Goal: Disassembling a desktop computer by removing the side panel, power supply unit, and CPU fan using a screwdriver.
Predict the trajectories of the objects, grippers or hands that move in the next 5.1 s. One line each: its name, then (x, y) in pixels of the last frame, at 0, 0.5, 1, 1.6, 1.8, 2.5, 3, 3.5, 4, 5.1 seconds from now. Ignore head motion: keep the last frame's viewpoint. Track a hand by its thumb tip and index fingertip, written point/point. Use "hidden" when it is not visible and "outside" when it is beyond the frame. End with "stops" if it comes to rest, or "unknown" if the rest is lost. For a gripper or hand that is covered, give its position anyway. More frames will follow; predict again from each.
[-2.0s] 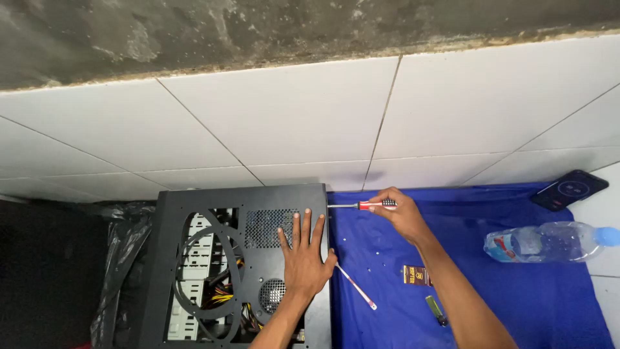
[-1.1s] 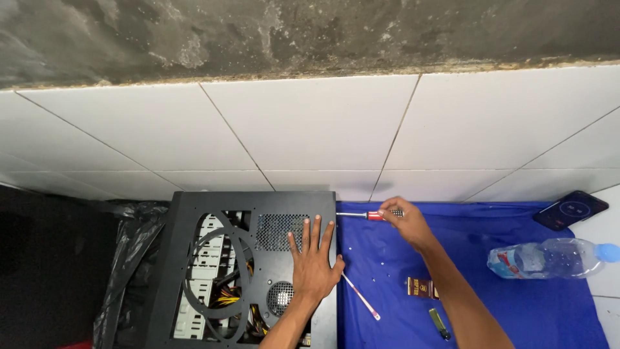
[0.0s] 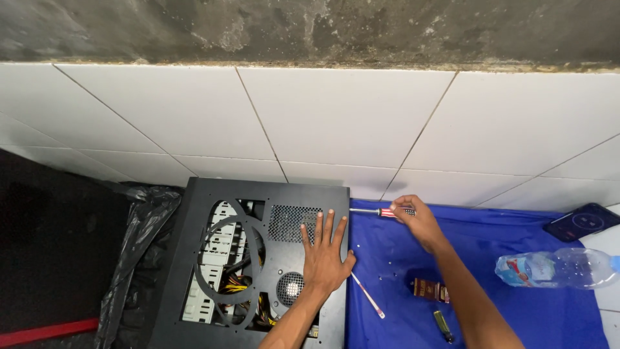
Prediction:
screwdriver with red and white striped handle: (385, 212) (386, 214) (386, 215) (387, 212) (387, 215) (387, 216) (387, 214) (387, 223) (388, 258) (388, 258)
right hand: (393, 209)/(395, 204) (393, 208)/(393, 209) (395, 208)/(393, 213) (394, 213)/(398, 199) (398, 213)/(396, 209) (396, 215)/(395, 209) (393, 219)/(397, 204) (392, 233)/(391, 219) (370, 220)/(368, 217) (354, 212)/(349, 208)

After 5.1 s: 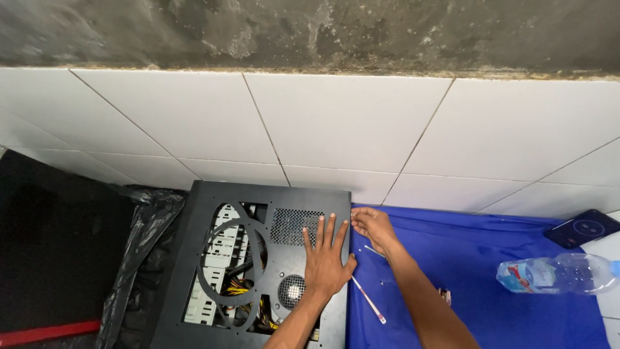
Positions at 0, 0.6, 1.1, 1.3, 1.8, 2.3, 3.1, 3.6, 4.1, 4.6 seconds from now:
black vented computer side panel: (268, 265) (268, 265) (268, 265) (268, 265) (268, 266) (265, 265) (265, 263) (268, 266) (231, 264) (133, 253)
left hand: (352, 256)/(343, 220) (353, 255)/(343, 220) (351, 254)/(343, 230) (323, 265)/(329, 252) (274, 321)/(266, 325) (293, 324)/(284, 342) (291, 326)/(285, 339) (290, 335)/outside outside outside
right hand: (355, 217)/(351, 213) (362, 231)/(359, 231) (405, 288)/(400, 280) (406, 311)/(404, 303) (376, 334)/(373, 326) (335, 338)/(341, 325) (333, 309)/(335, 312) (339, 318)/(339, 315) (257, 332)/(257, 295) (26, 322)/(46, 295)

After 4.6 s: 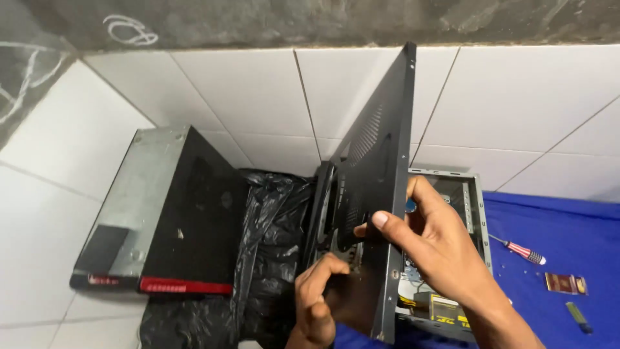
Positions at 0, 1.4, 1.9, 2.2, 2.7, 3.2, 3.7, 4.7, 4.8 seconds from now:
screwdriver with red and white striped handle: (516, 248) (516, 248) (516, 248) (516, 248) (516, 248) (516, 248) (516, 248) (518, 265) (527, 270)
black vented computer side panel: (363, 199) (218, 208) (209, 221) stops
left hand: (316, 310)/(348, 281) (222, 288)/(214, 295) (205, 281)/(203, 301) (209, 289)/(187, 305) (414, 296)/(410, 292) (437, 310)/(415, 294) (434, 305)/(411, 295) (437, 308)/(414, 319) (438, 308)/(410, 307)
right hand: (381, 221)/(380, 206) (165, 244)/(182, 231) (337, 276)/(332, 265) (459, 300)/(456, 293) (496, 336)/(484, 325) (504, 305)/(510, 288) (508, 313)/(506, 300) (524, 280)/(528, 274) (533, 286)/(537, 279)

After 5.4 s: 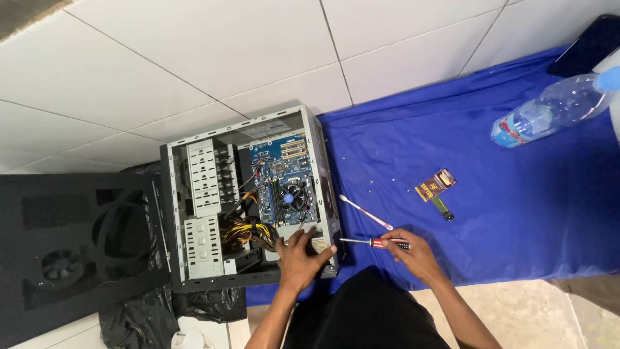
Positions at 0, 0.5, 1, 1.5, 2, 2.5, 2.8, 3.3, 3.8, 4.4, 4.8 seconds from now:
right hand: (384, 245)/(382, 241) (377, 241)/(376, 236) (378, 240)/(377, 235) (378, 241)/(377, 236) (380, 231)/(377, 233) (378, 237)/(377, 220) (379, 243)/(377, 219) (379, 235)/(380, 212) (381, 223)/(378, 234) (381, 243)/(378, 226) (378, 229)/(375, 223)

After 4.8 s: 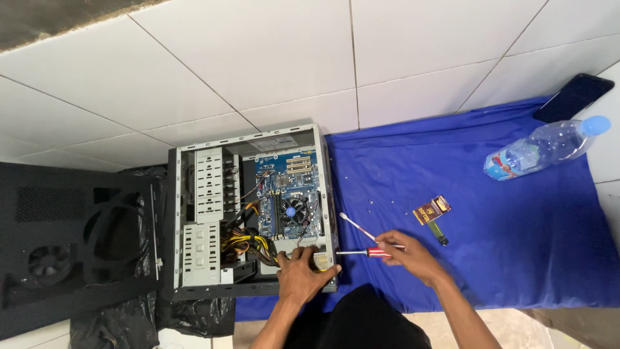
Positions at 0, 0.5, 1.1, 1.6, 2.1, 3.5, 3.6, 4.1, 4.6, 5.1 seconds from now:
screwdriver with red and white striped handle: (374, 252) (374, 257) (378, 245) (352, 250) stops
left hand: (339, 270)/(316, 248) (339, 269)/(317, 247) (337, 270)/(316, 247) (338, 271)/(316, 249) (339, 270)/(314, 249) (340, 270)/(315, 250) (339, 269)/(315, 249) (339, 270)/(316, 249) (308, 265)/(299, 246) (306, 262)/(298, 252)
right hand: (379, 247)/(375, 240) (381, 249)/(381, 261) (381, 256)/(381, 247) (345, 256)/(344, 255) (340, 259)/(337, 252) (339, 257)/(337, 252) (339, 256)/(336, 254) (348, 257)/(344, 252) (377, 247)/(373, 240) (355, 259)/(351, 253)

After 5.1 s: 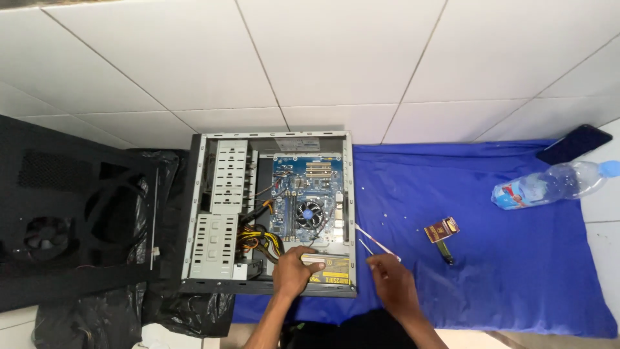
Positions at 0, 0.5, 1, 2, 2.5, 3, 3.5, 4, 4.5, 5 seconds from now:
power supply unit with yellow label and cables: (325, 269) (308, 257) (297, 256) (316, 264) (316, 277) (213, 259) (176, 277) (164, 272) (167, 265) (175, 265)
left hand: (321, 267)/(312, 255) (304, 252)/(297, 242) (282, 245)/(285, 236) (273, 260)/(272, 231) (250, 231)/(252, 225) (187, 224)/(190, 211) (146, 242)/(145, 232) (188, 258)/(154, 238) (191, 256)/(158, 238) (197, 261)/(164, 239)
right hand: (374, 269)/(371, 262) (324, 275)/(325, 242) (320, 279)/(316, 235) (320, 306)/(325, 231) (347, 332)/(365, 231) (205, 296)/(245, 239) (185, 304)/(205, 258) (221, 254)/(225, 237) (284, 202)/(294, 203) (285, 201)/(292, 205)

